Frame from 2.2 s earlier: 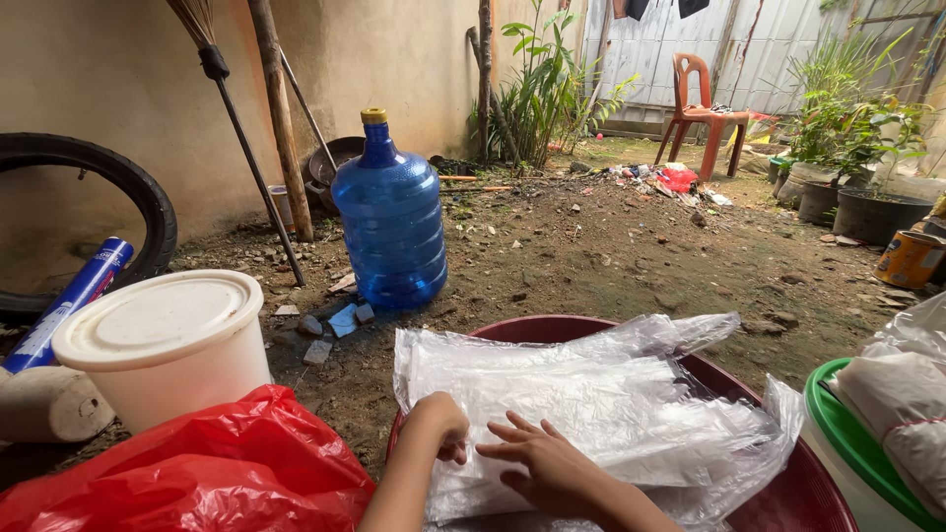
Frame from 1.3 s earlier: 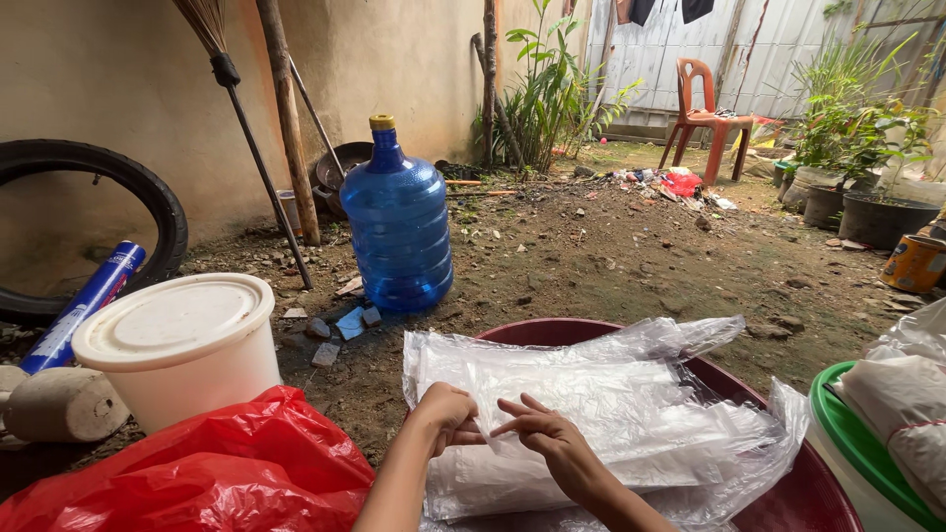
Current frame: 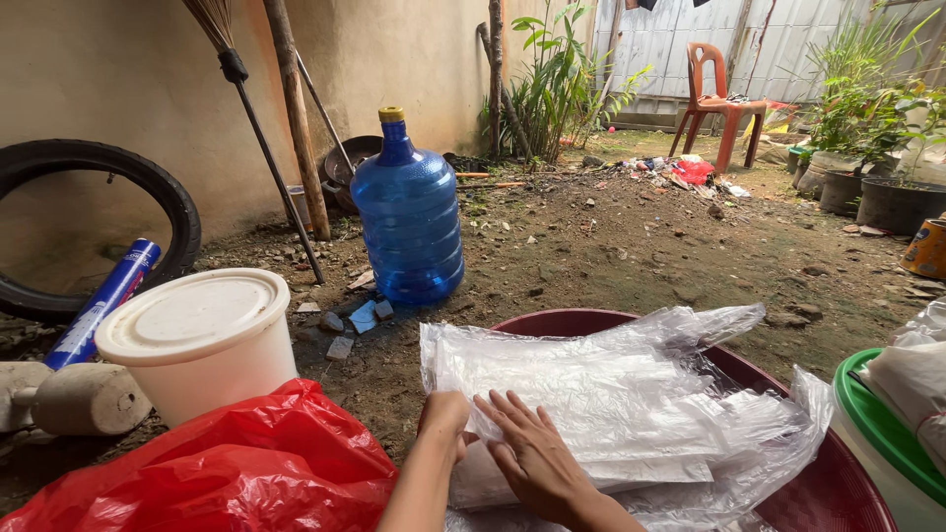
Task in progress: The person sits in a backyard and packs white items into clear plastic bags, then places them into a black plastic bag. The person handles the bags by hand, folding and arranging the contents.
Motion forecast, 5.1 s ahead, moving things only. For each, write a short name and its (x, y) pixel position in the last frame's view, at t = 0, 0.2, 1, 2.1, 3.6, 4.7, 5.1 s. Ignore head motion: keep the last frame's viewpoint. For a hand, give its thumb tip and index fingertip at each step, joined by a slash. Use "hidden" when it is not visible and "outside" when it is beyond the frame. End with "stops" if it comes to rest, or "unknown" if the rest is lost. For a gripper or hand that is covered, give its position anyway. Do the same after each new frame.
black plastic bag: hidden hidden hidden hidden (340, 458) (496, 333) (433, 299)
stack of white translucent plastic bags: (591, 421) (589, 421) (573, 414) (585, 388) stops
left hand: (459, 398)/(468, 395) (460, 381)/(456, 394) (461, 415)/(432, 377) (532, 431)/(469, 372) (318, 374)/(329, 388) (387, 291)/(395, 310) (267, 237)/(330, 246)
right hand: (490, 442)/(478, 397) (492, 478)/(471, 400) (661, 402)/(627, 409) (586, 381)/(617, 349) (406, 391)/(405, 382) (623, 246)/(614, 290) (513, 272)/(498, 279)

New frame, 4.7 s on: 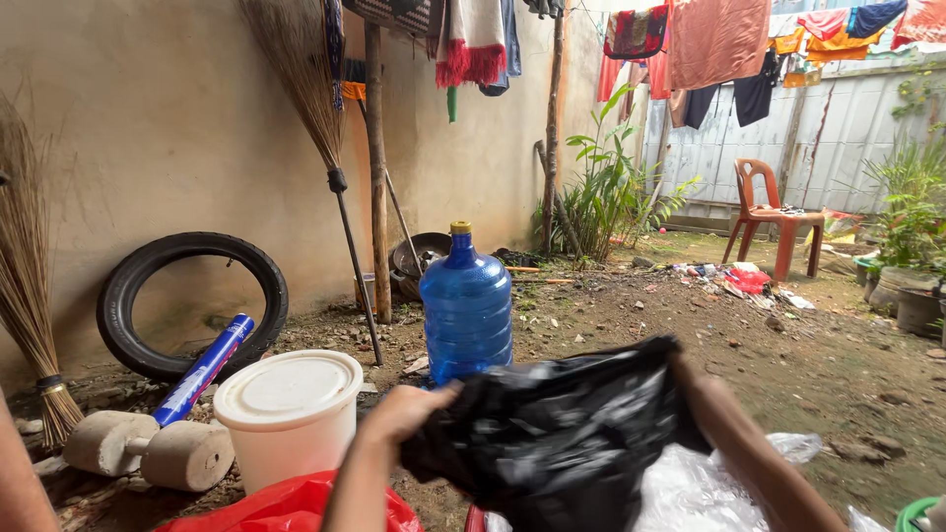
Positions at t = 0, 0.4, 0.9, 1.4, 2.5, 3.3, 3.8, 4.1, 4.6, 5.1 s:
black plastic bag: (554, 436) (499, 400) (503, 440) (520, 433) (562, 432) (593, 442) (573, 425) (588, 436) (588, 392) (583, 499)
left hand: (457, 387)/(461, 404) (376, 342)/(415, 344) (392, 404)/(396, 425) (434, 407)/(455, 409) (438, 397)/(443, 397) (472, 402)/(479, 392) (432, 386)/(446, 374) (442, 403)/(456, 393) (419, 425)/(428, 382) (439, 520)/(460, 485)
right hand: (679, 361)/(672, 404) (573, 379)/(558, 384) (699, 439)/(687, 424) (603, 444)/(605, 411) (725, 456)/(719, 458) (761, 444)/(750, 440) (781, 384)/(766, 379) (807, 372)/(793, 365) (811, 407)/(794, 392) outside

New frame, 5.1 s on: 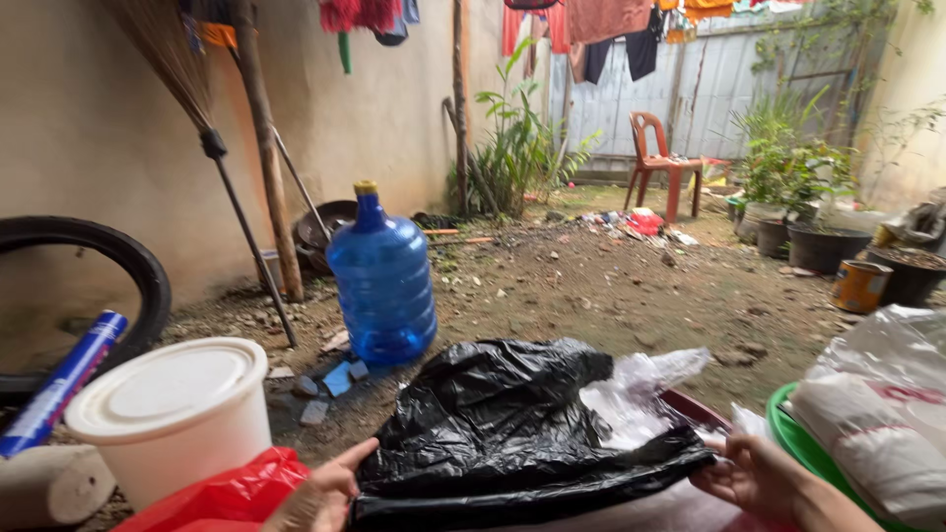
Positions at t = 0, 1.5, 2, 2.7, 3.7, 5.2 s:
black plastic bag: (503, 436) (505, 417) (498, 423) (505, 402) (320, 282) (358, 398)
left hand: (361, 482)/(381, 445) (343, 446)/(344, 459) (336, 436)/(338, 453) (416, 367)/(420, 374) (165, 185)/(29, 142) (192, 385)/(204, 387)
right hand: (713, 447)/(694, 449) (701, 384)/(705, 392) (706, 383)/(702, 404) (546, 295)/(545, 287) (217, 186)/(228, 167) (524, 347)/(511, 347)

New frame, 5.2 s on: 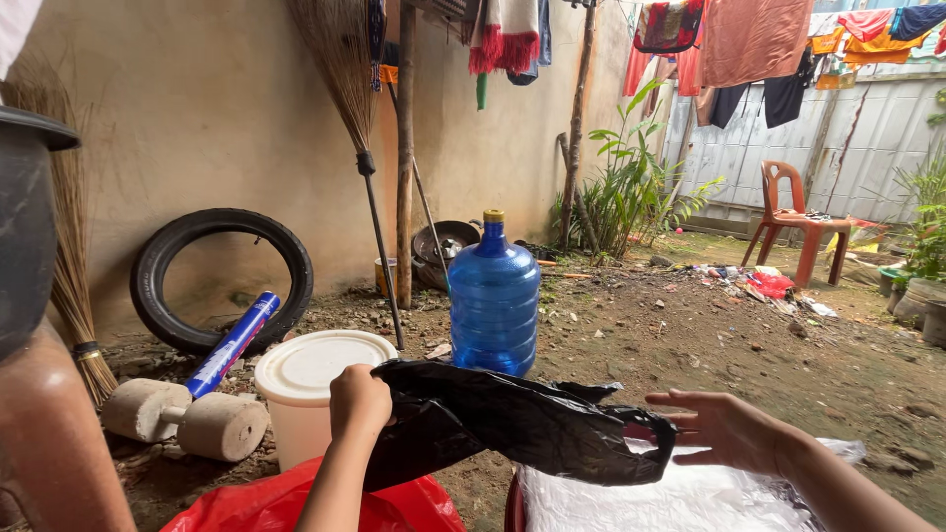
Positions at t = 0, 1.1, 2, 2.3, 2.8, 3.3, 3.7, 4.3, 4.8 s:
black plastic bag: (503, 418) (564, 398) (653, 372) (638, 390) (619, 521) (627, 516) (642, 461) (628, 449) (632, 463)
left hand: (374, 378)/(379, 381) (408, 379)/(413, 353) (501, 329)/(504, 303) (503, 400)/(511, 351) (482, 505)/(483, 523) (495, 484)/(493, 461) (576, 434)/(599, 362) (509, 443)/(515, 418) (495, 464)/(490, 448)
right hand: (672, 400)/(650, 397) (775, 360)/(771, 354) (936, 344)/(924, 335) (930, 421)/(915, 406) outside outside (598, 329)/(576, 318) (608, 341)/(601, 325) (669, 405)/(670, 395)

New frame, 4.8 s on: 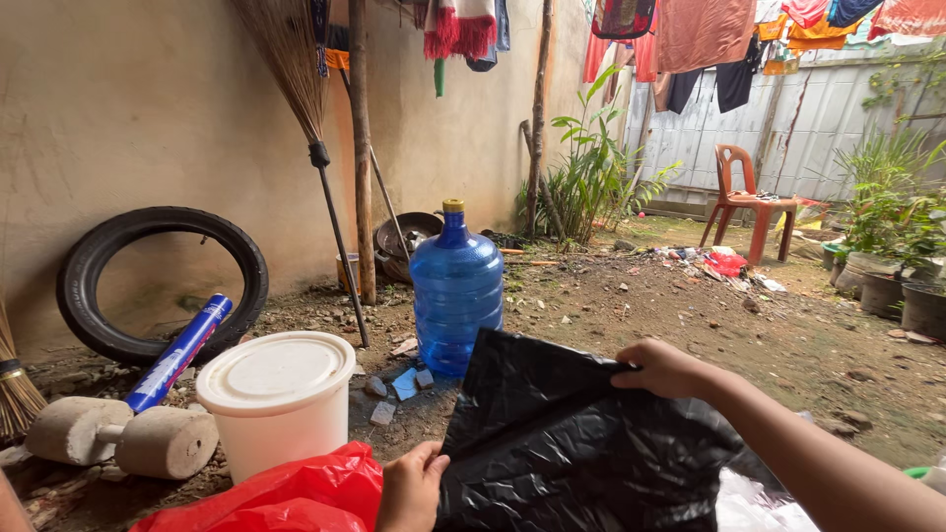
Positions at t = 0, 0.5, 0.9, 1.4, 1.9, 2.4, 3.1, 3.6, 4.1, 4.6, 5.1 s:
black plastic bag: (584, 443) (598, 387) (528, 387) (309, 523) outside (266, 530) (266, 530) (266, 530) (266, 530) (266, 530) (332, 519)
stack of white translucent plastic bags: (754, 510) (754, 510) (754, 510) (754, 510) (754, 510) (754, 510) outside (684, 479) outside (668, 506) (574, 350)
left hand: (445, 456)/(441, 440) (483, 402)/(490, 407) (387, 394)/(407, 398) outside outside (536, 516)/(518, 527) (514, 465)/(487, 493) (513, 426)/(497, 451) (529, 512)/(521, 520) (511, 438)/(516, 465) outside
right hand: (614, 384)/(616, 375) (650, 268)/(655, 260) (608, 262)/(604, 251) (318, 455)/(328, 413) (446, 471)/(441, 434) outside/(576, 510) (625, 530)/(618, 510) (663, 489)/(659, 484) outside (642, 497)/(625, 475) (571, 268)/(578, 277)

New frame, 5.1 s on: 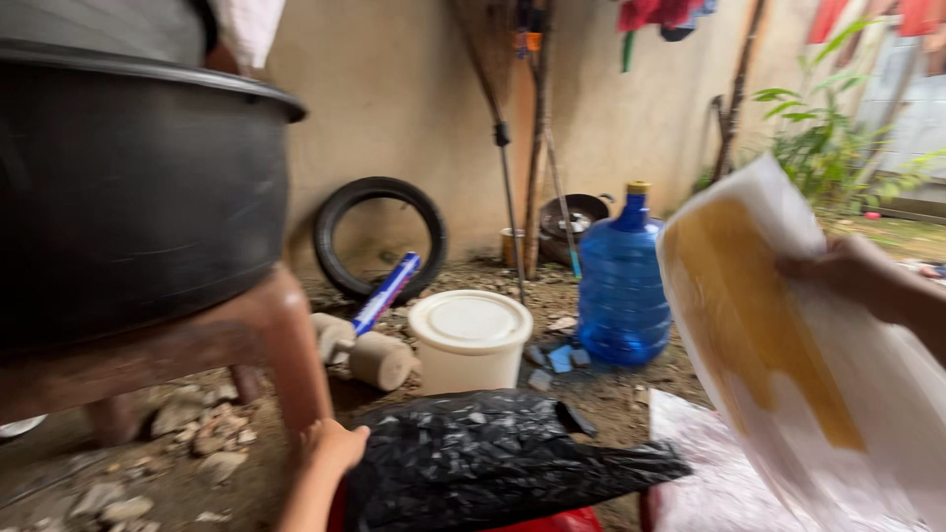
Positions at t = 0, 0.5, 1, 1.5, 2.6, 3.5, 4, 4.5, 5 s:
black plastic bag: (495, 455) (476, 470) outside outside (871, 325) outside outside stops
stack of white translucent plastic bags: (791, 347) (522, 356) (471, 480) (497, 480) (877, 182) outside outside stops
left hand: (369, 425)/(333, 429) (373, 484)/(380, 466) (347, 459)/(379, 470) (401, 457)/(414, 455) (808, 159)/(787, 152) (656, 488)/(655, 442) (672, 479)/(655, 421) outside/(747, 488) outside/(732, 498)
right hand: (776, 268)/(782, 279) (494, 357)/(476, 347) (462, 509)/(440, 492) (468, 508)/(457, 478) (945, 303)/outside outside outside (771, 530)/(758, 505) outside/(773, 505)

